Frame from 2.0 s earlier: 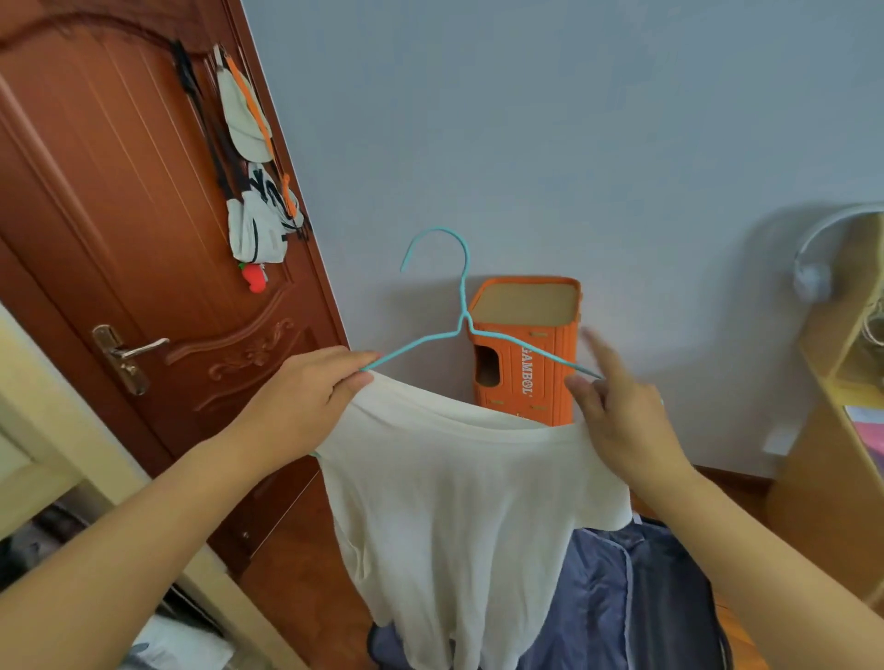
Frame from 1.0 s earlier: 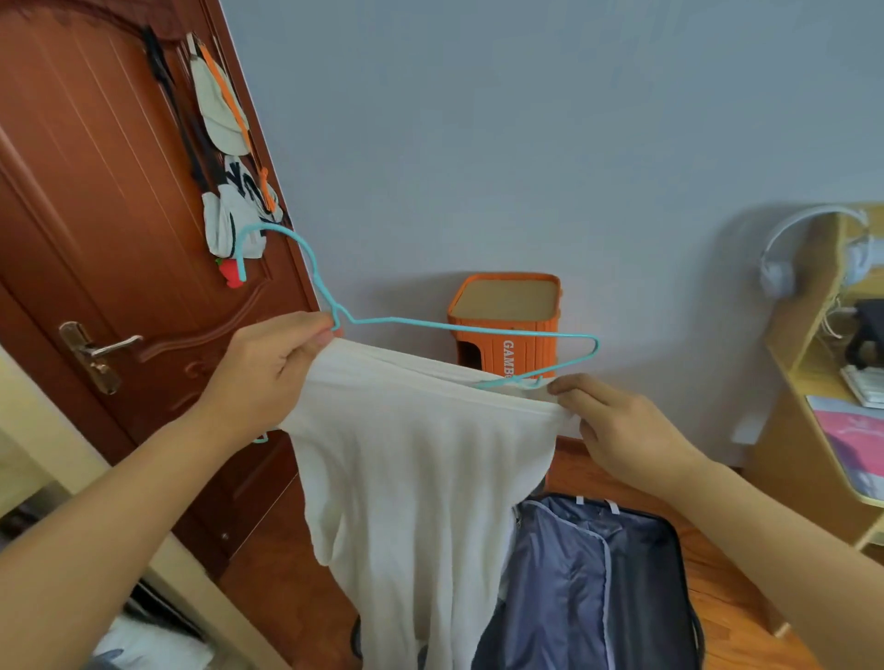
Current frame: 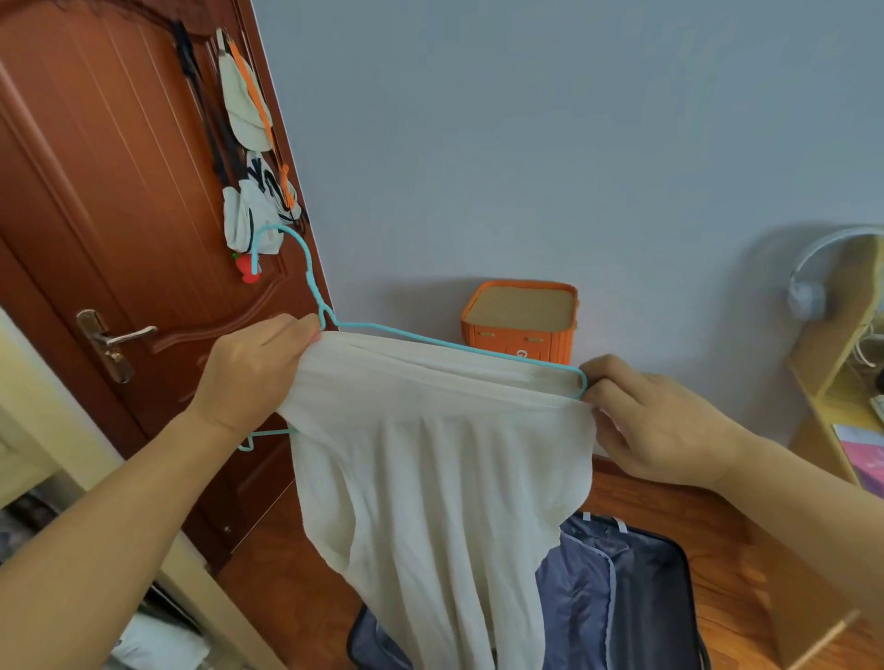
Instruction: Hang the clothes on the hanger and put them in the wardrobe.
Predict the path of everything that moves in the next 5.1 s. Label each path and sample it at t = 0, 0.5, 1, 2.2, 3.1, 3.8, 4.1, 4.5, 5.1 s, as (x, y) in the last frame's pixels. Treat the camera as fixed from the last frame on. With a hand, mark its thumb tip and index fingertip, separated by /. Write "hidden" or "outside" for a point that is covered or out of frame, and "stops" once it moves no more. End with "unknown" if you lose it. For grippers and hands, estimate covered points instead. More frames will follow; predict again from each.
white sleeveless top: (442, 483) (440, 522) (461, 496) (127, 377) outside outside outside stops
light turquoise hanger: (329, 326) (412, 366) (449, 312) outside hidden hidden outside stops
left hand: (303, 327)/(308, 315) (390, 364)/(395, 357) (387, 332)/(389, 321) outside unknown
right hand: (604, 406)/(592, 394) (527, 386)/(493, 361) (561, 344)/(569, 360) outside unknown

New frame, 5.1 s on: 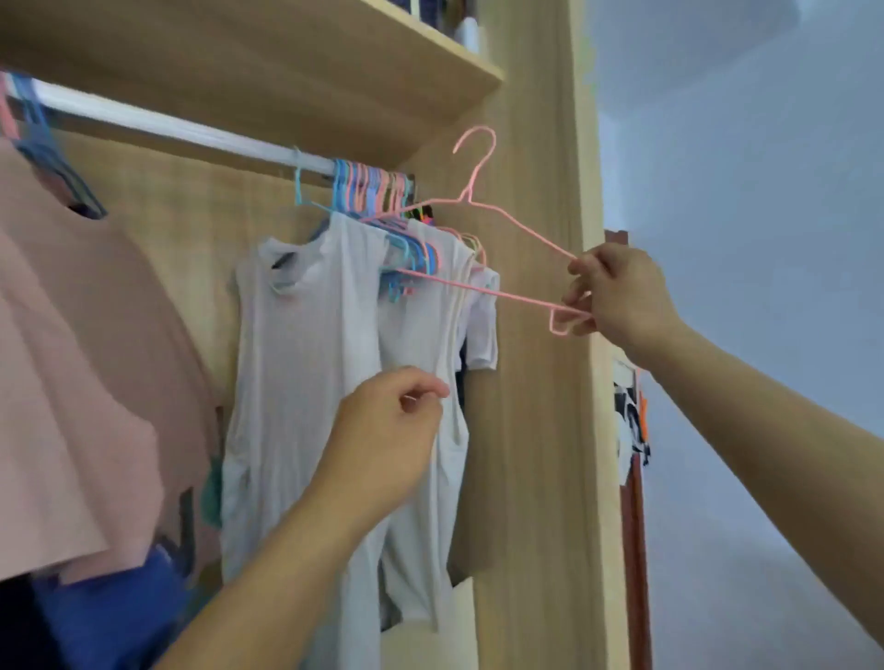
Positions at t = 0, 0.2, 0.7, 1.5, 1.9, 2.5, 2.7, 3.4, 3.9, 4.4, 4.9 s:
pink hanger: (467, 207) (620, 295) outside hidden hidden outside hidden outside hidden hidden hidden
left hand: (427, 401)/(454, 401) (607, 492)/(636, 484) outside outside outside outside outside outside unknown
right hand: (592, 267)/(574, 281) (787, 399)/(763, 410) unknown

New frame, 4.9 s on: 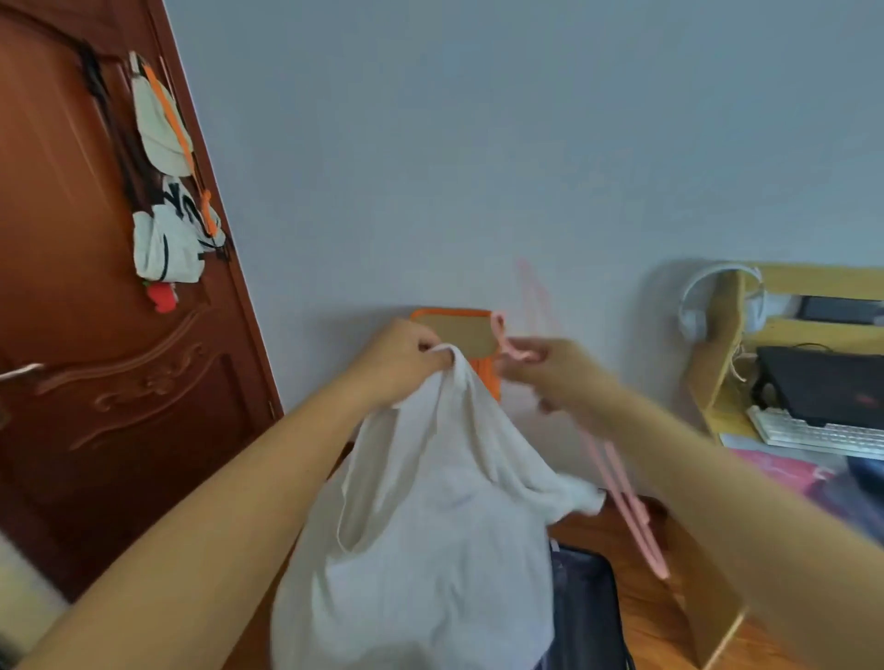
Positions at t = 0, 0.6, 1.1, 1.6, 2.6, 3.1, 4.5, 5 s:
pink hanger: (566, 387) (540, 393) (578, 417) (587, 554) (513, 480) (589, 469) (447, 352) (364, 397)
white T-shirt with small chest logo: (435, 532) (420, 537) (450, 518) (401, 608) (457, 579) (456, 557) (370, 540) (423, 563)
left hand: (452, 354)/(438, 371) (364, 497)/(364, 475) (332, 440)/(362, 384) (351, 496)/(402, 444) (447, 498)/(503, 461) (345, 415)/(328, 450) (408, 354)/(397, 359) (327, 396)/(317, 397)
right hand: (497, 371)/(497, 359) (507, 372)/(488, 372) (549, 416)/(527, 412) (562, 530)/(559, 526) (496, 466)/(490, 481) (585, 450)/(584, 481) (501, 568)/(496, 570) (502, 430)/(493, 401)

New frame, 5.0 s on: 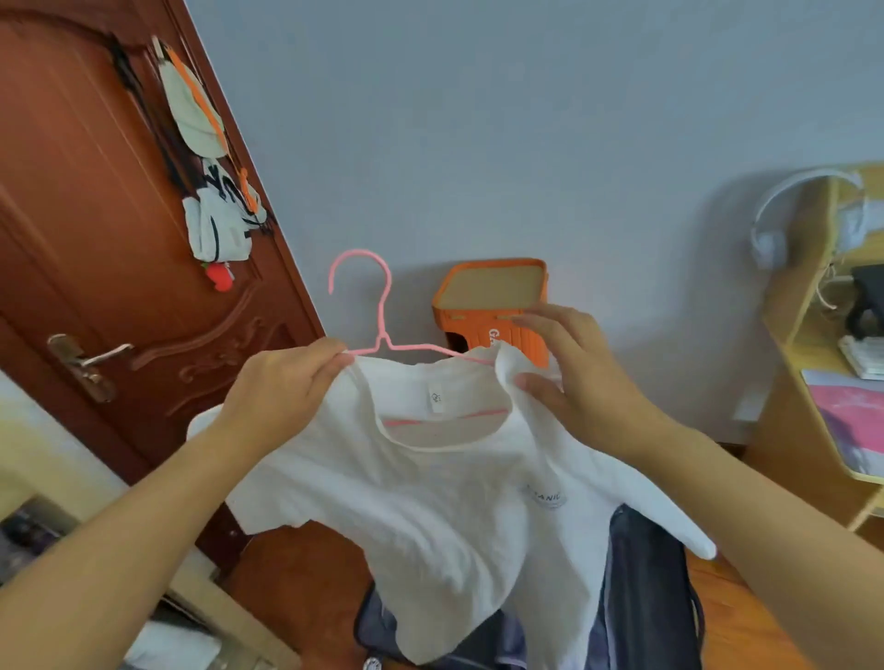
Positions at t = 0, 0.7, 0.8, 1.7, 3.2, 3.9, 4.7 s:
pink hanger: (383, 349) (500, 309) (495, 309) (257, 379) hidden outside outside
white T-shirt with small chest logo: (456, 504) (464, 482) (465, 485) (378, 527) outside outside outside
left hand: (345, 350)/(340, 353) (238, 396)/(238, 412) (251, 368)/(236, 344) (198, 394)/(197, 416) unknown
right hand: (524, 374)/(514, 345) (565, 316)/(591, 334) (562, 318)/(589, 342) (480, 371)/(472, 364) unknown

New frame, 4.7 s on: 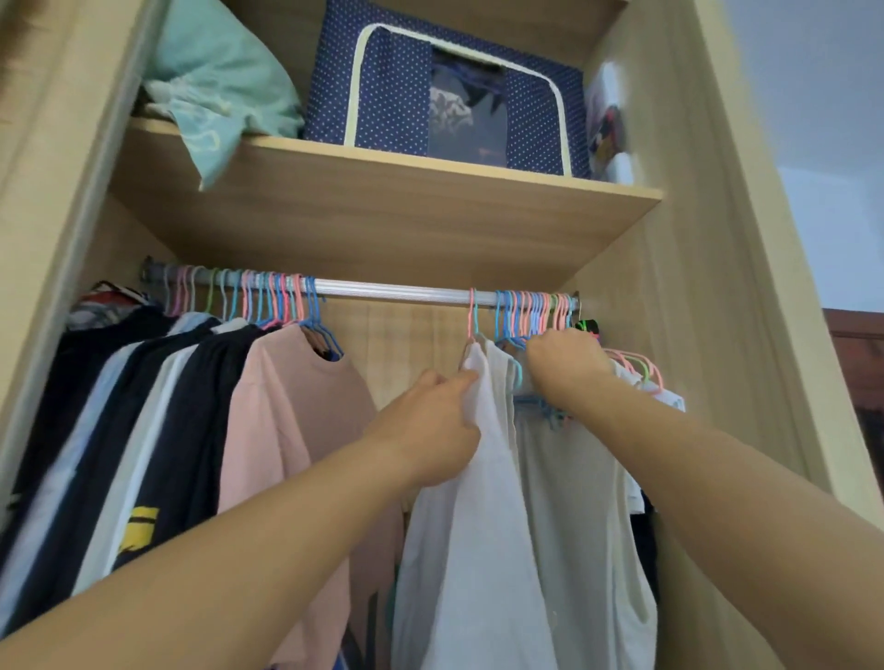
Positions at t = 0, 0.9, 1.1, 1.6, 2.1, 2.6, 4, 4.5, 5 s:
teal blue hanger: hidden (655, 391) outside hidden hidden hidden hidden hidden hidden
left hand: (465, 418)/(476, 365) (599, 613)/(607, 548) outside unknown
right hand: (553, 357)/(542, 352) outside unknown

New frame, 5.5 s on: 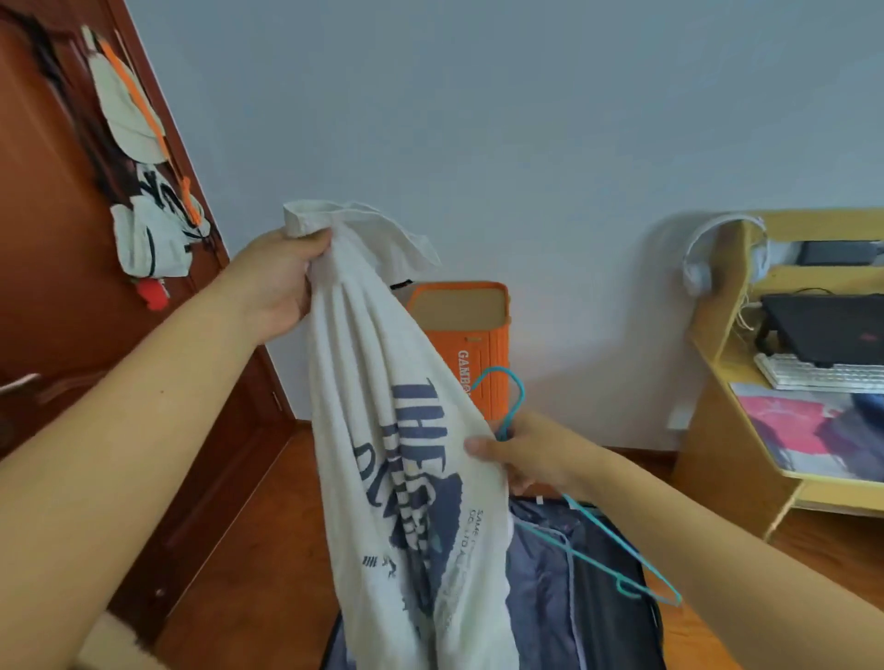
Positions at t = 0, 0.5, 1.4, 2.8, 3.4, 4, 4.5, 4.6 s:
teal blue hanger: (511, 463) (493, 387) (627, 321) (544, 404) (615, 448) (632, 540) (508, 467) (528, 439)
white T-shirt with blue graphic print: (414, 463) (473, 511) (497, 475) (473, 532) (476, 568) (414, 578) (446, 540) (451, 530)
left hand: (334, 237)/(350, 225) (492, 529)/(430, 449) (432, 444)/(445, 413) (355, 468)/(379, 449) (413, 517)/(451, 454) (409, 487)/(420, 461) (431, 455)/(463, 443) (452, 444)/(492, 425)
right hand: (463, 444)/(470, 457) (461, 356)/(474, 349) (576, 300)/(564, 298) (493, 395)/(506, 405) (553, 423)/(564, 438) (614, 511)/(619, 553) (499, 451)/(496, 473) (511, 422)/(499, 447)

